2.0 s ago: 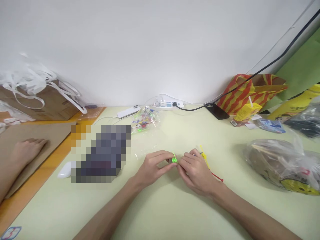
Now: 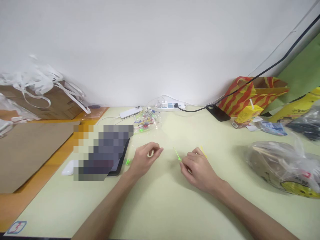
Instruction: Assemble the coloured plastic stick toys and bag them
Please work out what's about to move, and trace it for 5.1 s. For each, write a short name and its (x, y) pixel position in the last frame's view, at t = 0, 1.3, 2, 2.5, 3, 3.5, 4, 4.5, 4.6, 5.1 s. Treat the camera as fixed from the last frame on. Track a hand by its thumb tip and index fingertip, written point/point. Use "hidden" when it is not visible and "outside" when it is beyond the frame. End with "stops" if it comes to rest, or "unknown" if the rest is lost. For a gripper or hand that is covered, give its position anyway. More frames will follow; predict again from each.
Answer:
green plastic arrow stick: (178, 157) (174, 156) (170, 166) stops
green round plastic base: (129, 162) (169, 158) hidden hidden (169, 159) stops
blue plastic arrow stick: (190, 160) (190, 160) (192, 159) (193, 157) (185, 151) (178, 164) (179, 161) (180, 165) (178, 164) (174, 156)
blue round plastic base: hidden hidden (195, 158) (197, 157) (188, 151) (178, 165) (177, 162) (177, 165) (177, 164) (174, 161)
left hand: (161, 149)/(158, 153) (163, 155)/(169, 158) (172, 164)/(178, 162) (171, 163)/(174, 162) (171, 162)/(175, 155) (179, 170)/(180, 163) (177, 170)/(181, 160) (178, 170)/(181, 161) (178, 170)/(180, 162) (175, 165)/(174, 160)
right hand: (183, 162)/(188, 173) (170, 162)/(179, 170) (190, 161)/(190, 159) (200, 159)/(191, 160) (188, 156)/(185, 151) (183, 162)/(181, 155) (179, 162)/(175, 158) (181, 162)/(178, 157) (180, 162)/(177, 159) (176, 170)/(178, 173)

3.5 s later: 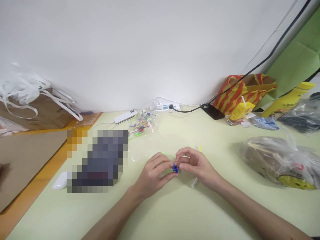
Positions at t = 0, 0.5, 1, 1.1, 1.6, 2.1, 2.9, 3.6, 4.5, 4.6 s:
blue plastic arrow stick: (175, 168) (177, 165) (178, 169) (176, 168) (171, 159) (171, 163) (172, 159) (189, 142) (178, 168) (178, 168)
blue round plastic base: (175, 169) (175, 166) (175, 169) (175, 168) (172, 165) (174, 167) (175, 165) (174, 162) stops
left hand: (177, 174)/(178, 167) (176, 174)/(179, 163) (176, 174)/(178, 165) (176, 174)/(178, 166) (173, 169)/(172, 164) (175, 170)/(174, 168) (175, 168)/(175, 167) (174, 165)/(175, 160) (172, 166)/(174, 157) (172, 167)/(173, 156)
right hand: (181, 165)/(178, 158) (177, 166)/(172, 162) (179, 166)/(176, 160) (178, 166)/(175, 163) (175, 174)/(177, 177) (179, 170)/(177, 171) (181, 169)/(182, 174) (196, 149)/(199, 156) (181, 158)/(188, 168) (185, 154)/(190, 164)

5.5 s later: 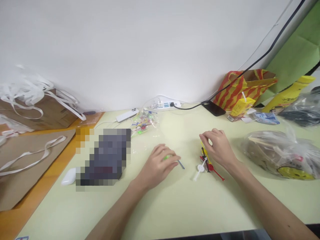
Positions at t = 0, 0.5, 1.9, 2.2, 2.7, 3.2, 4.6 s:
white plastic arrow stick: (199, 171) (200, 170) (187, 167) (183, 162) (178, 157) (176, 155) (175, 154)
white round plastic base: (201, 168) (200, 169) (182, 162) (181, 161) (176, 159) stops
left hand: (176, 164)/(181, 161) (196, 187)/(196, 186) (179, 166)/(184, 155) (185, 171)/(185, 155) (178, 162)/(180, 156) (181, 163)/(179, 158) (179, 160)/(179, 158)
right hand: (200, 137)/(206, 145) (197, 139)/(201, 147) (187, 162)/(181, 162) (187, 163)/(180, 163) (184, 164)/(180, 158) (182, 163)/(179, 164) (184, 160)/(185, 165)

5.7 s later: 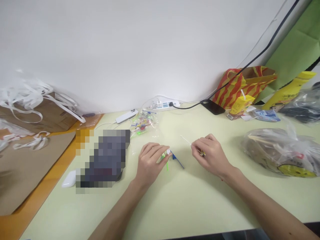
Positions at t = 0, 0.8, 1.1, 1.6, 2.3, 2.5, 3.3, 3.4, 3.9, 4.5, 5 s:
white plastic arrow stick: (186, 141) (184, 153) (182, 152) (184, 154) (186, 158) stops
white round plastic base: (168, 152) (179, 154) stops
yellow plastic arrow spinner: hidden hidden hidden hidden (207, 155) (207, 155) (213, 148) (213, 148) (212, 163) stops
left hand: (169, 153)/(170, 150) (182, 156)/(183, 153) (181, 159)/(183, 155) (178, 165)/(178, 154) (178, 164)/(180, 156) (178, 163)/(180, 156) (177, 161)/(179, 154) (177, 161)/(179, 154) stops
right hand: (195, 147)/(196, 154) (188, 158)/(194, 167) (186, 159)/(192, 167) (187, 155)/(190, 161) (202, 150)/(205, 152) (200, 152)/(210, 154) (208, 151)/(216, 153) (209, 151)/(216, 152) (207, 157)/(207, 158) (208, 158)/(210, 162) (208, 157)/(208, 160)

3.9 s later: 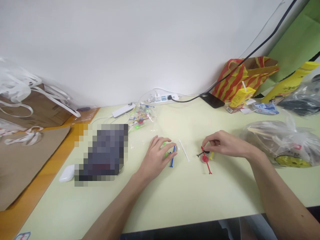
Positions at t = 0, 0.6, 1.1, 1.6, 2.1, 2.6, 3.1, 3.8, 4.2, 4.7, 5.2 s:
black plastic arrow spinner: (206, 151) (205, 151) (205, 151) (206, 150) (205, 144) (205, 134) (205, 135) (206, 135) stops
right hand: (205, 149)/(205, 151) (206, 151)/(208, 155) (206, 150)/(206, 153) (206, 153)/(206, 152) (206, 145)/(207, 147) (205, 134)/(205, 136) (205, 132)/(203, 133) (222, 132)/(220, 139) (222, 131)/(215, 134) (206, 134)/(207, 133) (210, 134)/(203, 130)

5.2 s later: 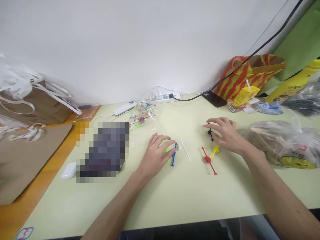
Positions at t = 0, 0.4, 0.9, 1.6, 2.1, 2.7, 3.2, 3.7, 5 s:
red plastic arrow stick: (209, 161) (209, 163) (190, 161) (183, 156) (181, 151) (182, 152) (181, 152) (179, 151) (193, 133)
red round plastic base: (207, 159) (207, 159) (190, 157) (180, 154) (181, 154) (183, 154) (183, 155) (180, 154) (177, 147)
left hand: (174, 150)/(176, 144) (174, 150)/(176, 144) (180, 159)/(184, 150) (179, 156)/(180, 153) (178, 157)/(179, 153) (181, 158)/(182, 154) (185, 160)/(183, 155) (182, 156)/(182, 156) (177, 150)/(178, 145)
right hand: (212, 133)/(204, 129) (199, 151)/(196, 148) (194, 148)/(190, 146) (188, 150)/(192, 147) (184, 159)/(184, 161) (186, 158)/(189, 162) (186, 157)/(190, 161) (186, 157)/(188, 162) (198, 141)/(203, 147)

